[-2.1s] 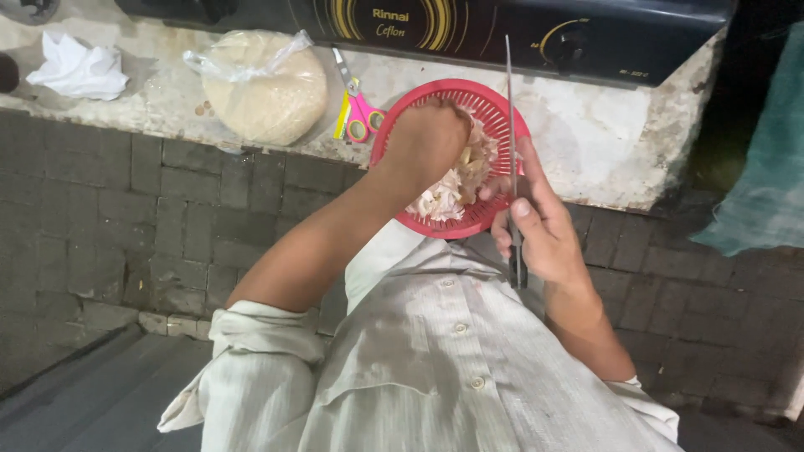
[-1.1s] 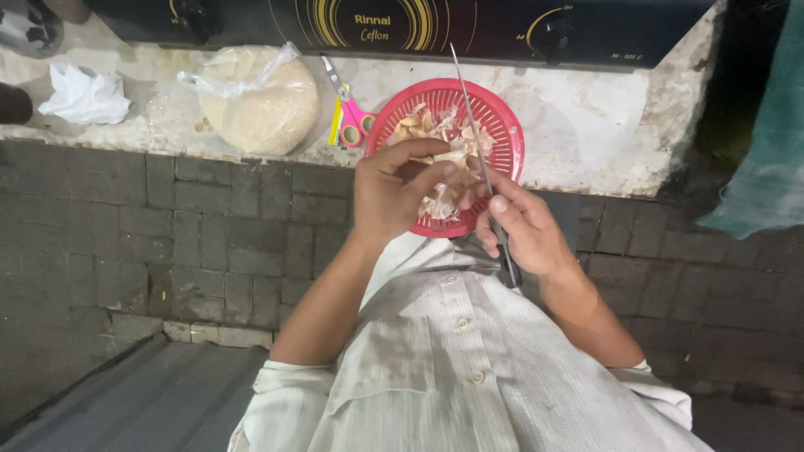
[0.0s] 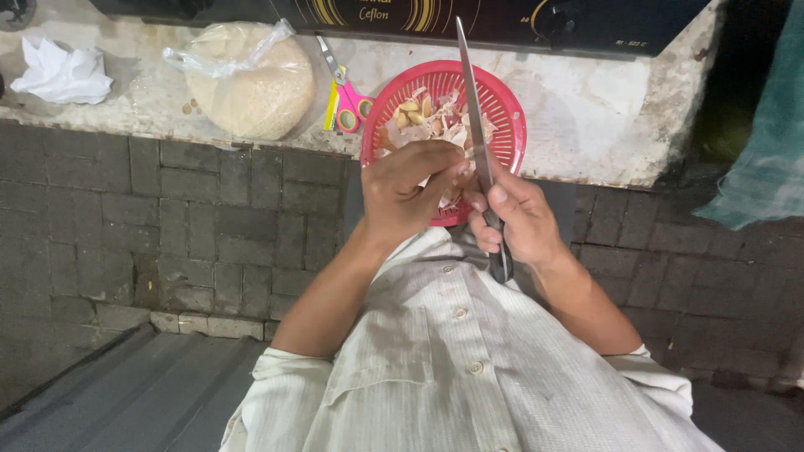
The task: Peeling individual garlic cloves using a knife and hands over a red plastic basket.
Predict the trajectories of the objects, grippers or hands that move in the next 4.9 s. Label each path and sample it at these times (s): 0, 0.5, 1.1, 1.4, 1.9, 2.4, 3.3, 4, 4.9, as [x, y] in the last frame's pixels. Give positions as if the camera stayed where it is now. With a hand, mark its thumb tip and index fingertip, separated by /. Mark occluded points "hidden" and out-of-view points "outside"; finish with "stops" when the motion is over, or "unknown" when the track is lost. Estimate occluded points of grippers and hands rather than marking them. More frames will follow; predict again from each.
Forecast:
long kitchen knife with black handle: [481, 153] [490, 146] [500, 140] [511, 138] [474, 154] [471, 151] [473, 152] [480, 141] [493, 147]
garlic clove: [467, 154] [462, 150] [449, 143] [433, 140] [451, 146] [455, 146] [456, 141] [458, 136] [436, 137]
left hand: [464, 163]/[465, 161] [462, 155]/[450, 127] [441, 145]/[443, 132] [421, 142]/[424, 128] [443, 148]/[439, 134] [451, 154]/[443, 141] [461, 152]/[439, 129] [443, 160]/[443, 131] [427, 141]/[426, 128]
right hand: [495, 190]/[474, 147] [504, 182]/[477, 148] [513, 174]/[486, 135] [523, 169]/[499, 130] [493, 184]/[469, 147] [489, 183]/[468, 142] [490, 188]/[472, 150] [496, 178]/[465, 145] [509, 174]/[483, 160]

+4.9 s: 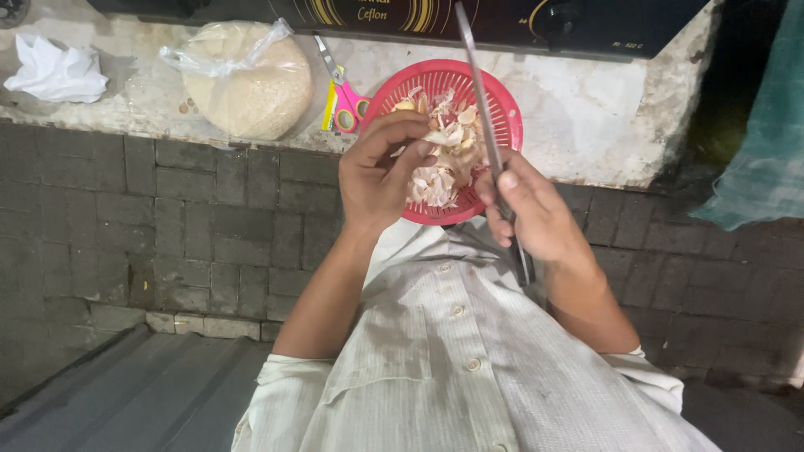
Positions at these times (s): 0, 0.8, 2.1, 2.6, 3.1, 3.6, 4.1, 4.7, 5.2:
long kitchen knife with black handle: [492, 148] [459, 165] [454, 168] [447, 163] [467, 158] [447, 163] stops
garlic clove: [436, 138] [450, 147] stops
left hand: [427, 142]/[426, 129] [453, 165]/[443, 152] [447, 167]/[431, 149] [447, 164]/[429, 146] [438, 165]/[430, 142] [448, 170]/[434, 149] [451, 167]/[439, 156] [453, 164]/[443, 155] [452, 163]/[447, 156]
right hand: [508, 175]/[482, 161] [478, 200]/[464, 149] [476, 203]/[454, 160] [475, 199]/[453, 160] [490, 189]/[455, 155] [479, 204]/[460, 157] [480, 203]/[459, 158] [485, 196]/[460, 159] [479, 196]/[456, 160]

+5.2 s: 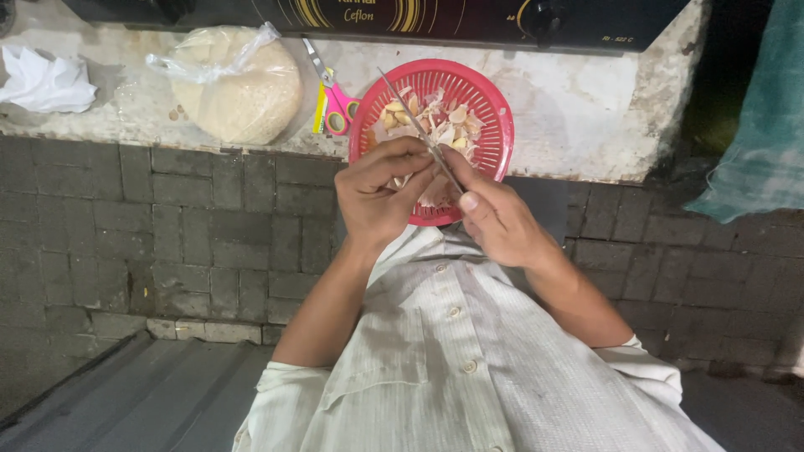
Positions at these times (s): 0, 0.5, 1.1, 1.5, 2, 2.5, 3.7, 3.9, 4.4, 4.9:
long kitchen knife with black handle: [441, 163] [460, 159] [455, 163] [446, 159] [460, 156] [493, 145] [491, 143] [484, 148] [479, 150] [487, 148]
garlic clove: [433, 149] [433, 154] [434, 149] [434, 148] [424, 148] [389, 135] hidden hidden hidden hidden
left hand: [442, 164]/[435, 158] [430, 166]/[423, 143] [430, 156]/[423, 135] [433, 159]/[428, 138] [417, 151]/[413, 128] [395, 142]/[384, 126] [416, 108]/[422, 107] [412, 111]/[420, 110] [394, 133]/[398, 138] [401, 134]/[401, 138]
right hand: [470, 196]/[447, 160] [483, 188]/[449, 159] [477, 192]/[451, 147] [473, 192]/[452, 152] [482, 187]/[458, 143] [509, 175]/[486, 132] [505, 180]/[498, 144] [498, 182]/[499, 127] [496, 187]/[496, 159] [493, 192]/[490, 149]

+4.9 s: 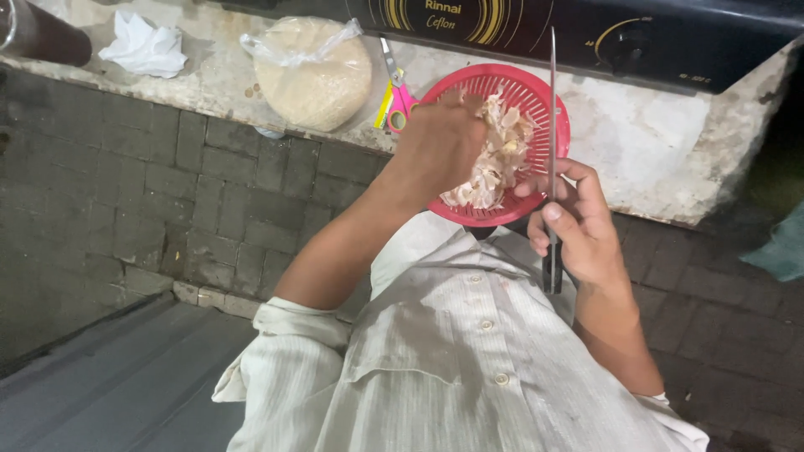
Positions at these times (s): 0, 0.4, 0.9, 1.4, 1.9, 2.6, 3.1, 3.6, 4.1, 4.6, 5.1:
long kitchen knife with black handle: [553, 163] [536, 171] [508, 213] [536, 186] [537, 161] [540, 161] [561, 154] [552, 147] [554, 141] [580, 142] [549, 148]
garlic clove: hidden hidden hidden [492, 162] [517, 135] [533, 145] [550, 144] [531, 135] [528, 131] [503, 131] hidden
left hand: [464, 139]/[463, 143] [475, 134]/[478, 131] [435, 202]/[447, 188] [481, 175]/[483, 160] [518, 144]/[509, 129] [530, 155]/[536, 155] [545, 157]/[540, 146] [534, 143]/[524, 125] [526, 138]/[521, 115] [497, 134]/[501, 116] [506, 132]/[505, 114]
right hand: [552, 207]/[554, 166] [536, 211]/[538, 171] [516, 225]/[501, 201] [555, 194]/[525, 174] [550, 186]/[531, 141] [552, 193]/[541, 147] [573, 189]/[561, 139] [566, 179]/[544, 135] [571, 174]/[540, 134] [594, 162]/[576, 125] [565, 174]/[557, 140]

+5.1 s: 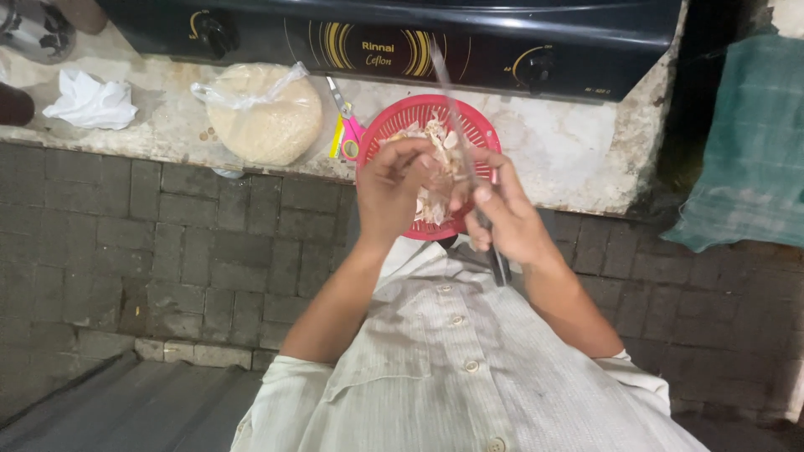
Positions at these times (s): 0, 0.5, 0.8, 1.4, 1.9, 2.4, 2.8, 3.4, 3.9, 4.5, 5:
long kitchen knife with black handle: [469, 166] [489, 167] [492, 162] [469, 170] [469, 175] [455, 186] [449, 180] [452, 166] [470, 174] [476, 161] [464, 171]
left hand: [428, 156]/[426, 140] [432, 169]/[433, 171] [441, 167]/[445, 157] [457, 170]/[448, 148] [453, 169]/[445, 150] [448, 170]/[443, 158] [443, 166]/[441, 155] [447, 155]/[438, 147] [445, 169]/[443, 158] [442, 161]/[440, 146] [436, 168]/[428, 156]
right hand: [484, 187]/[475, 158] [502, 185]/[490, 151] [507, 185]/[492, 151] [485, 198]/[461, 161] [485, 206]/[467, 160] [472, 217]/[459, 171] [467, 215]/[455, 173] [468, 193]/[456, 157] [488, 191]/[461, 162] [491, 184]/[474, 146] [479, 200]/[471, 179]

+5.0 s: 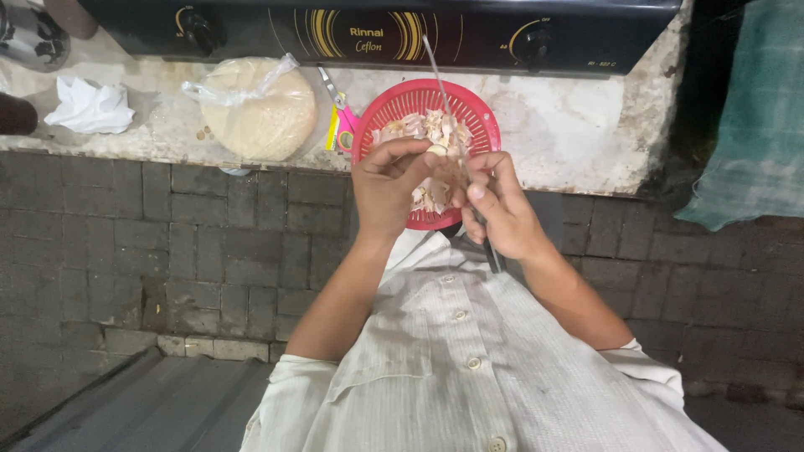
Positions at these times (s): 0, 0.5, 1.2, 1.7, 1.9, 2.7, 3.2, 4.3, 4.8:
long kitchen knife with black handle: [461, 157] [444, 165] [449, 160] [460, 144] [456, 149] [458, 156] [440, 161] [453, 156] [463, 154]
garlic clove: [437, 151] [442, 156] [440, 157] [439, 145] [437, 148] [426, 142] [433, 146] [424, 145] [407, 149]
left hand: [430, 156]/[422, 143] [435, 159]/[425, 153] [436, 163]/[424, 158] [425, 145]/[427, 136] [441, 155]/[427, 137] [420, 148]/[415, 129] [436, 161]/[424, 147] [417, 147]/[410, 129] [414, 152]/[405, 136]
right hand: [477, 187]/[469, 165] [463, 196]/[448, 153] [468, 188]/[453, 153] [476, 173]/[456, 139] [473, 177]/[451, 143] [474, 182]/[465, 139] [460, 189]/[446, 150] [472, 181]/[453, 145] [479, 179]/[474, 165]

